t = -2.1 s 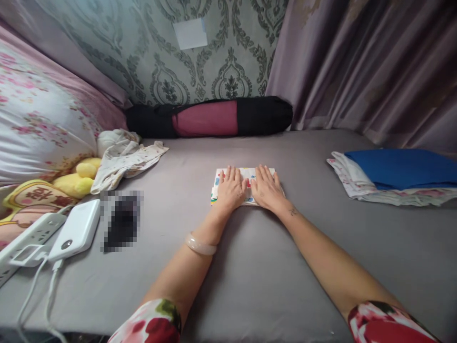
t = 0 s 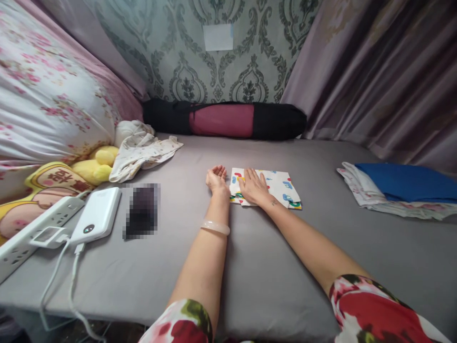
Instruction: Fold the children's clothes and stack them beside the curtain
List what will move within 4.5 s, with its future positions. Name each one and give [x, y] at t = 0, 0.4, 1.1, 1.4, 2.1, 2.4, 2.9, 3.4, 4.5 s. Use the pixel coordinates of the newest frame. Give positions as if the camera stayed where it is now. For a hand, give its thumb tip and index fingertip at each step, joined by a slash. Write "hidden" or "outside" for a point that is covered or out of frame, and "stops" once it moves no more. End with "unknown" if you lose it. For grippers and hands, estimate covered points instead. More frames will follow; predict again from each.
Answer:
folded white garment with colorful print: [264, 188] [264, 188] [263, 189] [262, 189] [264, 188] [267, 187] [351, 176] [434, 162] [425, 176]
left hand: [211, 171]/[216, 168] [211, 172]/[215, 169] [237, 175]/[237, 175] [233, 176]/[229, 181] unknown
right hand: [240, 179]/[245, 171] [234, 181]/[235, 172] [290, 177]/[285, 175] [297, 185]/[295, 189] [288, 184]/[295, 186] [292, 186]/[300, 187] [368, 173]/[374, 175] outside [455, 177]/[453, 177]

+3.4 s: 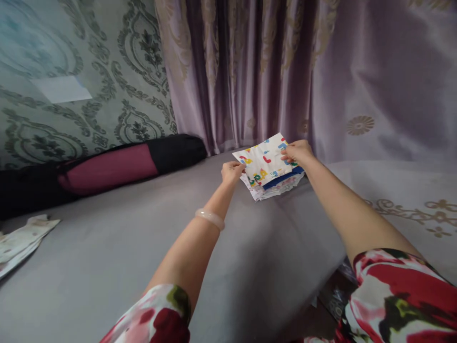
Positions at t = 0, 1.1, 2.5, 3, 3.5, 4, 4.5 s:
folded white garment with colorful print: [264, 159] [272, 164] hidden hidden hidden hidden [263, 170]
white long-sleeved baby shirt: [20, 243] [20, 243] [20, 243] [20, 243] [20, 243] outside [4, 234]
left hand: [245, 165]/[245, 167] [250, 174]/[251, 176] [126, 223]/[125, 221] [82, 225]/[93, 229] outside outside outside

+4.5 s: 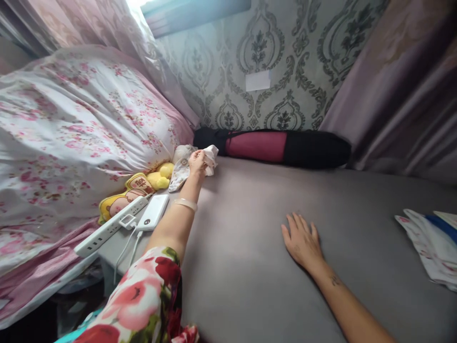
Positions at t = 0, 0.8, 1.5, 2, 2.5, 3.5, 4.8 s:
white long-sleeved baby shirt: [203, 161] [282, 200] [292, 201] [293, 203] [302, 215] [289, 227] [297, 183]
left hand: [204, 150]/[203, 151] [306, 187]/[301, 189] [298, 229]/[303, 219] [281, 209]/[287, 204] [283, 197]/[281, 198] [266, 182]/[260, 185] [267, 146]/[263, 147]
right hand: [285, 227]/[288, 216] [300, 218]/[299, 209] [306, 213]/[306, 211] [310, 212]/[305, 212] [338, 211]/[328, 213] [334, 198]/[330, 203] [375, 157]/[369, 162]

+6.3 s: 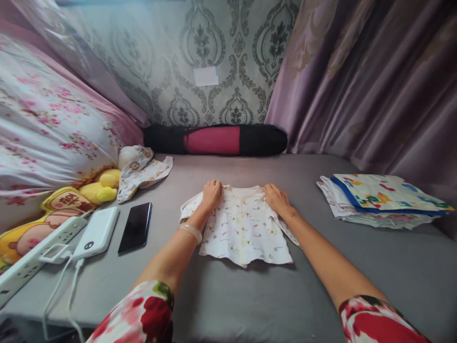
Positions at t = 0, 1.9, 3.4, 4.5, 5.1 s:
white long-sleeved baby shirt: [243, 224] [244, 207] stops
left hand: [221, 188]/[221, 188] [202, 189]/[196, 192] [212, 218]/[205, 224] [213, 220]/[208, 218] [218, 215]/[219, 216]
right hand: [265, 190]/[264, 191] [286, 209]/[287, 209] [274, 223]/[280, 230] [278, 225]/[276, 222] [274, 219]/[274, 227]

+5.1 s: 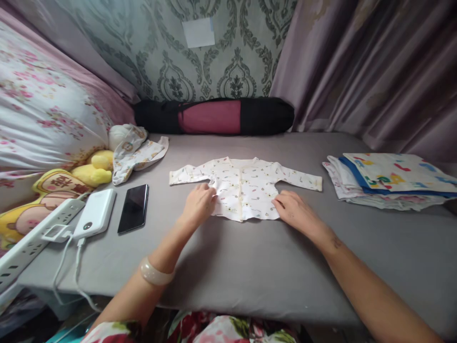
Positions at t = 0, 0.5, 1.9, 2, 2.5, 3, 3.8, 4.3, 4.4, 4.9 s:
left hand: [217, 198]/[217, 199] [247, 205]/[245, 192] [236, 194]/[228, 182] [236, 195]/[228, 182] [241, 214]/[238, 202] [224, 219]/[236, 214] [235, 204]/[236, 206] [230, 202]/[230, 206] [215, 197]/[214, 202] [212, 201]/[206, 211]
right hand: [275, 201]/[274, 209] [245, 176]/[248, 168] [229, 157]/[228, 158] [229, 157]/[227, 157] [247, 207]/[241, 196] [250, 201]/[254, 210] [254, 192]/[254, 200] [248, 205]/[250, 214] [264, 195]/[263, 203] [275, 205]/[282, 217]

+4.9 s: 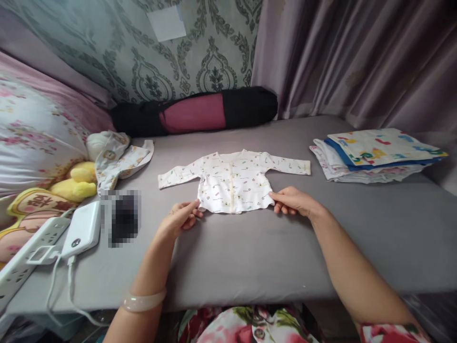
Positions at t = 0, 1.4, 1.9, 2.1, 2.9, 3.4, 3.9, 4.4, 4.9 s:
left hand: [204, 199]/[199, 210] [222, 187]/[225, 187] [240, 192]/[242, 180] [245, 190]/[243, 177] [253, 190]/[244, 178] [255, 192]/[249, 179] [257, 185]/[251, 181] [261, 169]/[262, 160] [265, 170]/[261, 158]
right hand: [267, 194]/[275, 205] [256, 184]/[253, 185] [245, 187]/[242, 177] [243, 174]/[239, 172] [237, 158]/[242, 151] [295, 156]/[291, 153] [302, 165]/[311, 163] [302, 159]/[305, 157] [300, 147]/[304, 147]

